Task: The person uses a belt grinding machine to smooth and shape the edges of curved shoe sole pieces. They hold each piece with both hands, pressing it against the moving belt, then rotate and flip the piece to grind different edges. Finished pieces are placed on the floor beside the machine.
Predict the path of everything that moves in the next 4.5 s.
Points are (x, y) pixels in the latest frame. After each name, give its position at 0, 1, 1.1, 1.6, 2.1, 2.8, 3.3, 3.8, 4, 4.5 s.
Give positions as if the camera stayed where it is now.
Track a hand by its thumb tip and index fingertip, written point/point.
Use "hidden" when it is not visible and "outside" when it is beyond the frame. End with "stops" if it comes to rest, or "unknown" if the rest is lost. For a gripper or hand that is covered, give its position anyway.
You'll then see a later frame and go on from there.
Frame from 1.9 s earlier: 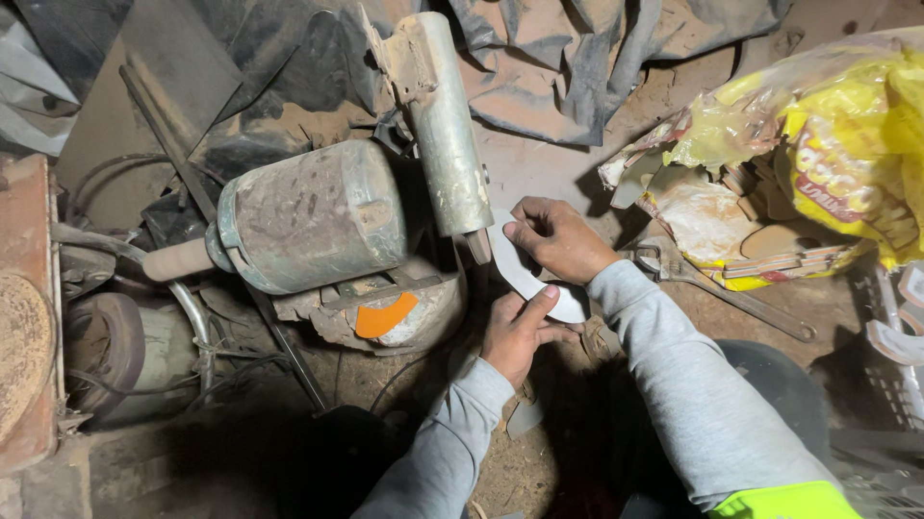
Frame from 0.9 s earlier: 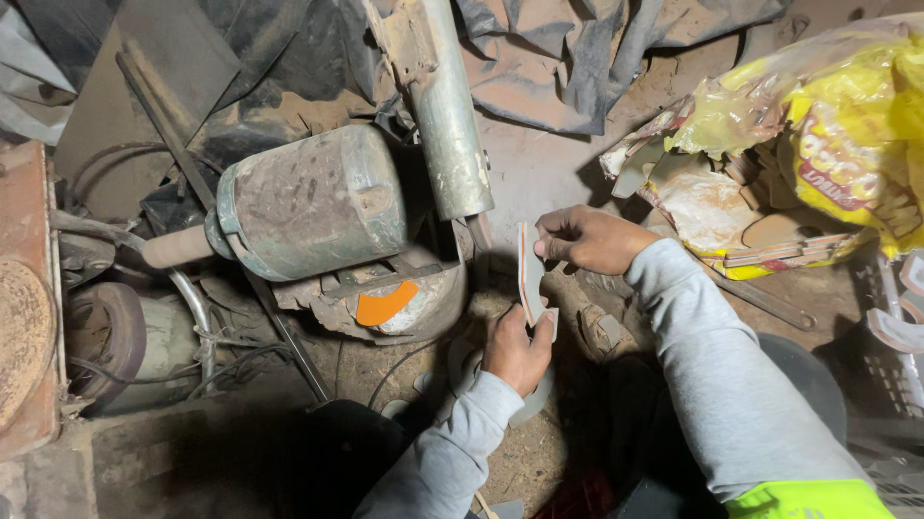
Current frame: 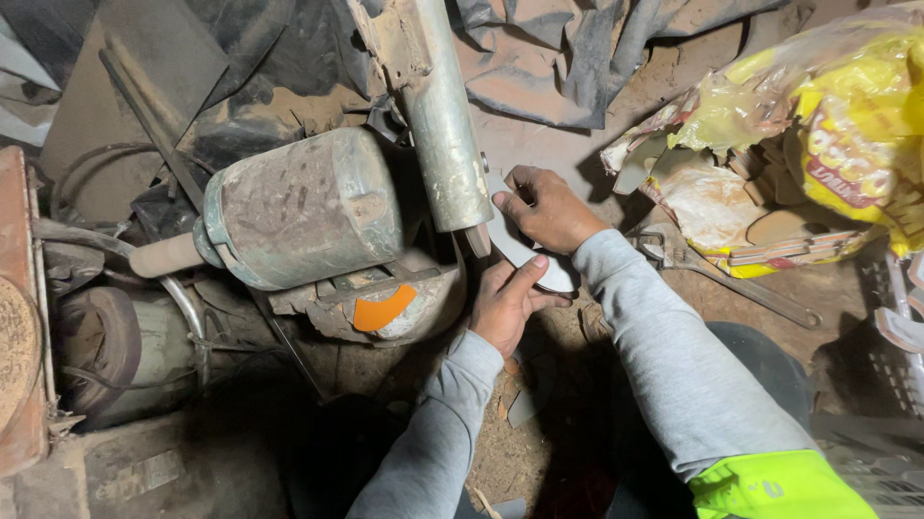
curved grey layered sole piece: (514, 249) (532, 300) (530, 295) (553, 259) (522, 259) (526, 259) (559, 287) (544, 251) (539, 248) (556, 266)
left hand: (538, 259)/(554, 258) (540, 342)/(541, 330) (540, 334)/(539, 321) (544, 316)/(516, 282) (514, 299)/(531, 304) (516, 296)/(534, 305) (571, 337)/(575, 339) (592, 292)/(586, 305) (593, 290)/(584, 304) (572, 297)/(582, 297)
right hand: (497, 196)/(511, 194) (538, 270)/(551, 277) (535, 260)/(547, 268) (541, 228)/(559, 235) (499, 216)/(505, 223) (498, 212)/(516, 221) (531, 256)/(538, 260) (514, 229)/(524, 232) (512, 226)/(520, 229) (507, 218)/(515, 224)

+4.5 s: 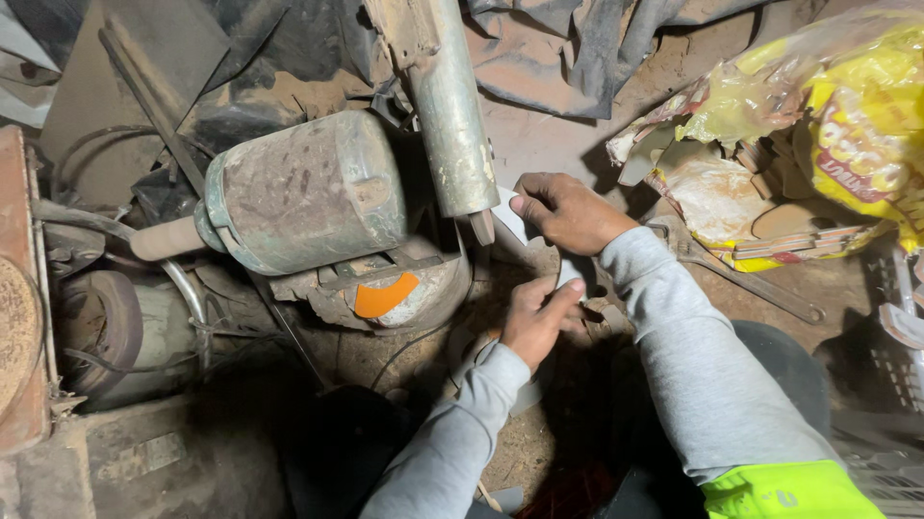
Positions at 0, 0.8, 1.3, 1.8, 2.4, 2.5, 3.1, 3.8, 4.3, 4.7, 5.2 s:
curved grey layered sole piece: (560, 252) (527, 243) (536, 295) (536, 299) (535, 235) (533, 234) (528, 222) (527, 253) (523, 252) (569, 278) (562, 282)
left hand: (575, 284)/(585, 284) (514, 267)/(533, 262) (518, 341)/(516, 328) (497, 337)/(486, 321) (601, 291)/(605, 294) (599, 287)/(606, 289) (597, 275)/(591, 281) (530, 283)/(543, 281) (525, 279)/(537, 279) (578, 342)/(552, 299) (562, 323)/(572, 303)
right hand: (511, 203)/(520, 210) (503, 179)/(519, 193) (551, 278)/(548, 271) (571, 288)/(558, 277) (527, 227)/(530, 218) (522, 225)/(524, 216) (510, 212)/(512, 197) (505, 203)/(514, 193) (501, 198)/(511, 191) (558, 246)/(570, 240) (581, 250)/(568, 203)

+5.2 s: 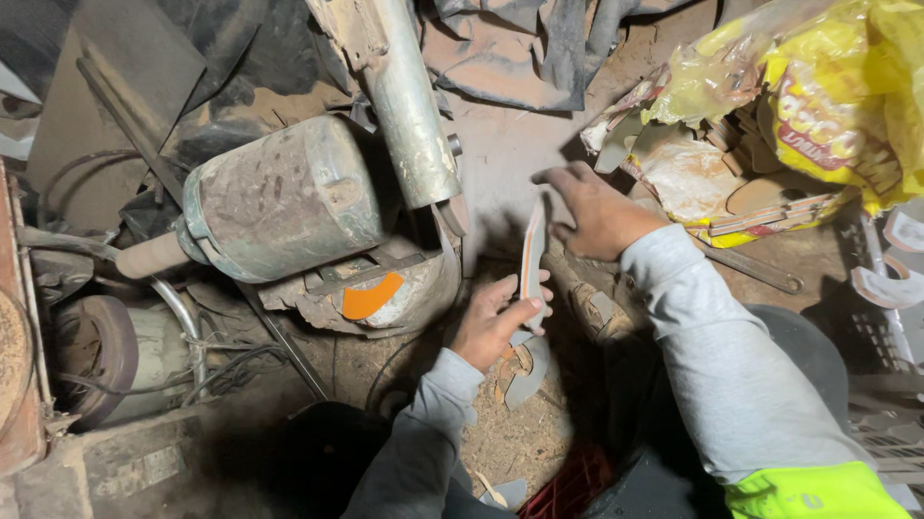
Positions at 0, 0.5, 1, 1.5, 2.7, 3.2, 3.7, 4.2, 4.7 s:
curved grey layered sole piece: (533, 259) (550, 246) (512, 215) (521, 228) (530, 212) (503, 196) (498, 185) (495, 186) (495, 196)
left hand: (534, 299)/(545, 280) (508, 281)/(524, 272) (553, 257)/(566, 270) (568, 272)/(575, 278) (571, 276)/(564, 266) (584, 182)/(600, 159) (590, 143)/(585, 116) (586, 146)/(567, 117) (561, 229)/(565, 213)
right hand: (549, 228)/(532, 183) (538, 245)/(532, 228) (487, 193)/(487, 184) (497, 209)/(495, 202) (508, 190)/(524, 179) (504, 190)/(519, 195) (502, 187)/(516, 186) (492, 183)/(510, 182) (491, 183)/(507, 189)

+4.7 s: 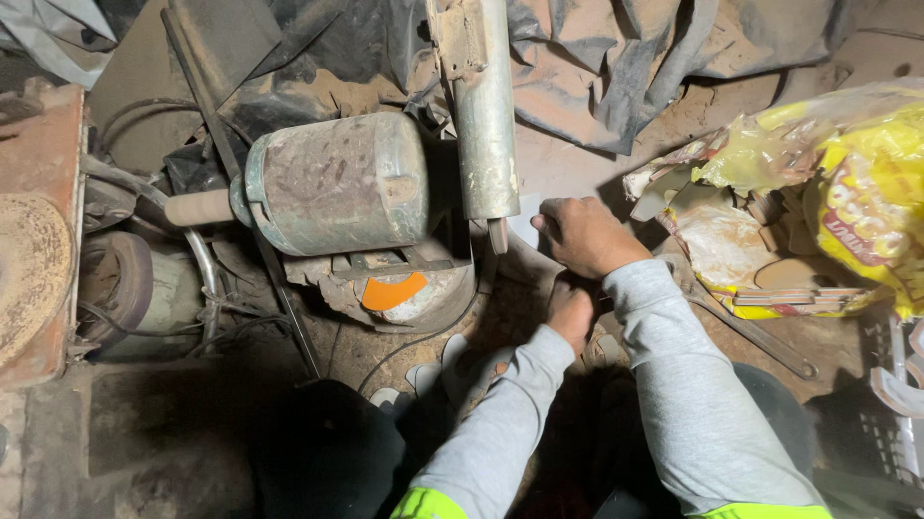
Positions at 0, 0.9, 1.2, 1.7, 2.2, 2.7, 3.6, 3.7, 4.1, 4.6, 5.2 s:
curved grey layered sole piece: (534, 231) (516, 227) (518, 227) (555, 304) (557, 273) (524, 250) (551, 302) (563, 319) (551, 310) (554, 325) (549, 289)
left hand: (591, 275)/(597, 260) (538, 267)/(541, 271) (537, 268)/(534, 276) (632, 320)/(632, 312) (556, 325)/(561, 308) (556, 279)/(564, 292) (612, 329)/(613, 325) (618, 355)/(615, 337) (517, 362)/(528, 355) (499, 359)/(506, 347) (547, 349)/(560, 343)
right hand: (536, 219)/(548, 227) (521, 196)/(531, 204) (520, 195)/(532, 203) (549, 283)/(561, 292) (573, 267)/(574, 274) (523, 223)/(538, 235) (546, 287)/(560, 293) (563, 306)/(574, 312) (583, 321)/(607, 296) (589, 325)/(571, 308) (593, 290)/(593, 269)

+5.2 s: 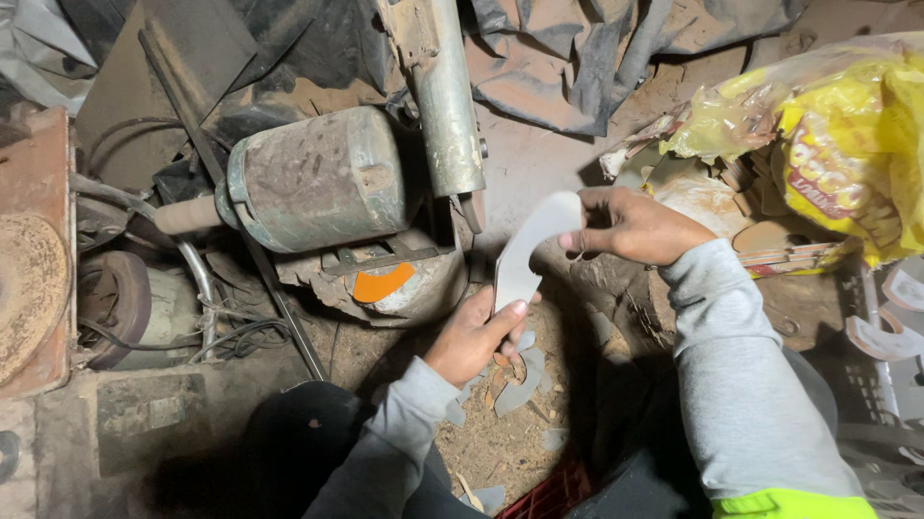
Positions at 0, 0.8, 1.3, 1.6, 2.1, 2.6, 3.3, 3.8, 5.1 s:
curved grey layered sole piece: (523, 248) (546, 247) (499, 230) (487, 218) (480, 220) (484, 225) (477, 220) (479, 227) (479, 247)
left hand: (523, 301)/(537, 298) (500, 278)/(522, 279) (510, 266)/(513, 253) (498, 249)/(505, 238) (489, 242)/(498, 240) (494, 253)/(499, 242) (487, 242)/(496, 237) (489, 261)/(495, 243) (493, 290)/(498, 271)
right hand: (561, 243)/(563, 228) (540, 229)/(534, 224) (510, 228)/(503, 211) (499, 226)/(492, 205) (485, 219)/(485, 201) (493, 230)/(493, 213) (483, 219)/(486, 197) (485, 236)/(487, 214) (489, 259)/(490, 244)

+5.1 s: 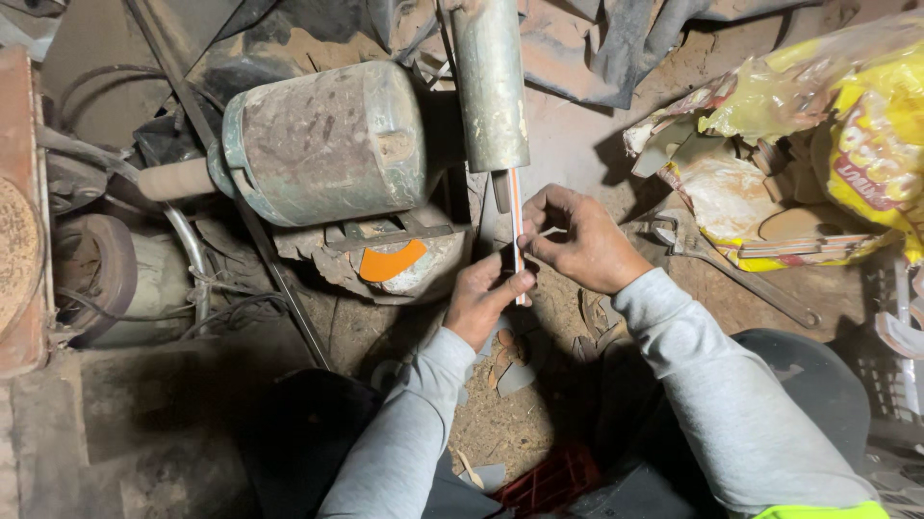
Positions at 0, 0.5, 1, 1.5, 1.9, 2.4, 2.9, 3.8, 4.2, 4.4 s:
curved grey layered sole piece: (515, 231) (539, 233) (514, 208) (520, 238) (550, 243) (538, 241) (514, 220) (520, 240) (524, 223) (513, 219)
left hand: (529, 278)/(532, 257) (541, 292)/(531, 258) (526, 231)/(530, 229) (538, 289)/(537, 260) (541, 299)/(520, 257) (532, 285)/(517, 247) (532, 287)/(530, 257) (536, 294)/(528, 258) (532, 277)/(524, 244) (527, 262)/(528, 242)
right hand: (529, 245)/(531, 228) (552, 257)/(548, 227) (516, 188)/(528, 173) (530, 247)/(534, 232) (565, 266)/(557, 235) (551, 259)/(545, 227) (530, 243)/(526, 218) (535, 256)/(538, 235) (537, 231)/(536, 218) (521, 209)/(526, 198)

